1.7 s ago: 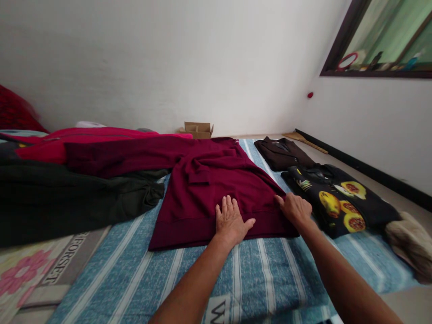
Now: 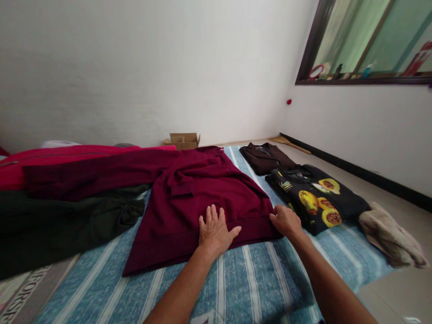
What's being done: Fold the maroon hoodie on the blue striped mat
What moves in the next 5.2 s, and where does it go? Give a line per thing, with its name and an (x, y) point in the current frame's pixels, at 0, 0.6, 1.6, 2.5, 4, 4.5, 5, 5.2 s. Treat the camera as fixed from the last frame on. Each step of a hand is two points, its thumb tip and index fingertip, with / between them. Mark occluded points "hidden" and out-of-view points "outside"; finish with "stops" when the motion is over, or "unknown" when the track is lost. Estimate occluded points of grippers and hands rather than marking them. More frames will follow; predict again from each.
maroon hoodie: (194, 193) (193, 192) (199, 188) (202, 184) (191, 190) (188, 195) (188, 192) (185, 193)
left hand: (239, 226)/(221, 209) (237, 206)/(231, 203) (232, 163)/(230, 164) (235, 155)/(233, 155) (214, 163)/(211, 162) (218, 171)/(212, 168) (218, 179)/(214, 175) (216, 179)/(212, 176)
right hand: (272, 214)/(274, 215) (273, 215)/(272, 217) (266, 215)/(271, 222) (267, 215)/(270, 218) (229, 232)/(221, 225) (229, 234)/(222, 223) (235, 242)/(227, 233) (233, 243)/(227, 234)

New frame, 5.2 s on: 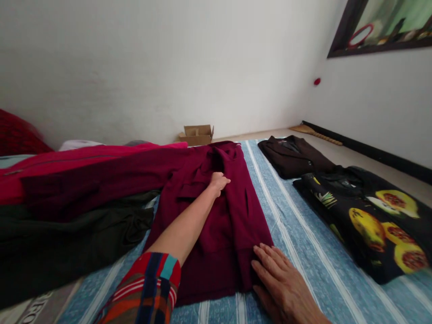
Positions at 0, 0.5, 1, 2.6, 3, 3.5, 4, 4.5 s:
maroon hoodie: (197, 202) (195, 195) (199, 189) stops
left hand: (232, 182)/(228, 178) (241, 178)/(236, 175) (231, 164)/(236, 167) (234, 166)/(239, 166) (235, 156)/(236, 159) (234, 166)/(232, 160) (232, 167)/(227, 156) (230, 167)/(220, 155)
right hand: (259, 280)/(250, 265) (230, 247)/(231, 230) (231, 237)/(228, 228) (231, 193)/(235, 185) (228, 195)/(234, 185) (231, 177)/(233, 176) (228, 179)/(233, 173) (228, 180)/(232, 172)

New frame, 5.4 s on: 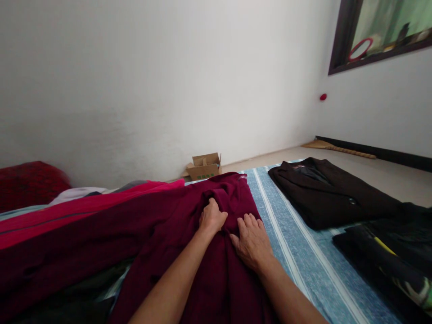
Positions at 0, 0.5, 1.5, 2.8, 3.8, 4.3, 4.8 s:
maroon hoodie: (192, 243) (198, 243) (201, 244) (188, 256) stops
left hand: (226, 212)/(219, 202) (246, 185)/(250, 183) (249, 189)/(249, 187) (164, 253)/(176, 245) unknown

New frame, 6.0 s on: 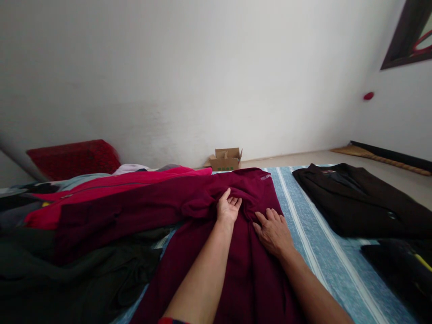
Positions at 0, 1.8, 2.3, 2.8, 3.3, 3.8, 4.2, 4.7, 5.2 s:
maroon hoodie: (213, 227) (213, 225) (214, 226) (216, 229) (216, 226) (222, 226) stops
left hand: (230, 190)/(230, 192) (204, 154)/(205, 155) (268, 286)/(269, 273) (246, 202)/(249, 203) (257, 197)/(253, 195) (249, 185)/(254, 184) (251, 182)/(255, 183) (253, 180)/(254, 181) (255, 187)/(255, 190)
right hand: (254, 223)/(256, 213) (254, 222)/(256, 213) (263, 217)/(259, 215) (264, 209)/(261, 218) (265, 215)/(261, 219) (266, 214)/(262, 219) (270, 214)/(266, 219) (270, 214)/(268, 221) (270, 215)/(270, 222)

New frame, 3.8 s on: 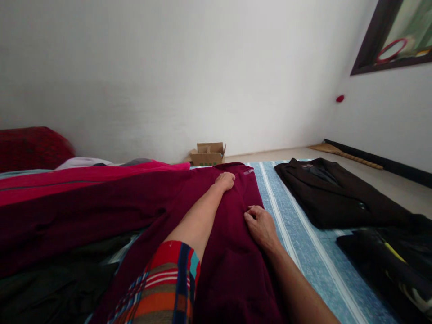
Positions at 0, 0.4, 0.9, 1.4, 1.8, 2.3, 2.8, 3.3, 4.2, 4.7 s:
maroon hoodie: (199, 229) (201, 229) (202, 231) (199, 231) (198, 233) (194, 238) (185, 249) (177, 273) (185, 260) (182, 248)
left hand: (231, 182)/(236, 181) (233, 179)/(237, 180) (235, 177)/(236, 178) (237, 185)/(237, 188) (243, 196)/(240, 191) (244, 196)/(241, 194) (216, 241)/(221, 228) (216, 270)/(219, 252) (199, 242)/(209, 224) (197, 239)/(210, 223)
right hand: (247, 214)/(243, 219) (251, 213)/(248, 220) (251, 214)/(250, 221) (252, 215)/(251, 222) (251, 216)/(251, 224) (251, 215)/(252, 225) (250, 213)/(249, 215) (232, 268)/(244, 257) outside (237, 193)/(246, 198)

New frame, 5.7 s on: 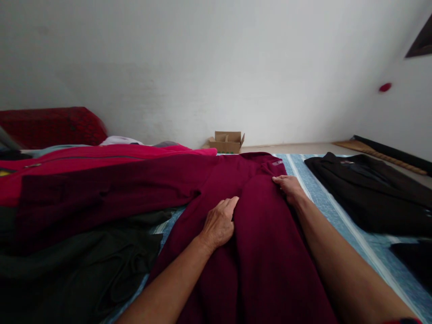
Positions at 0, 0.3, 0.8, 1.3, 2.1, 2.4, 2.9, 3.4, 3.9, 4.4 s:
left hand: (232, 216)/(241, 199) (240, 209)/(245, 200) (237, 202)/(242, 204) (236, 206)/(243, 191) (228, 207)/(239, 210) (272, 199)/(266, 189) (276, 206)/(266, 191) (277, 207)/(268, 193) (279, 208)/(269, 191) (277, 207)/(265, 190)
right hand: (270, 179)/(277, 182) (269, 178)/(274, 181) (269, 179)/(273, 182) (270, 179)/(274, 182) (273, 180)/(271, 178) (272, 180)/(271, 178) (269, 177)/(271, 180) (262, 161)/(265, 164) (258, 173)/(255, 173) (258, 184)/(255, 183)

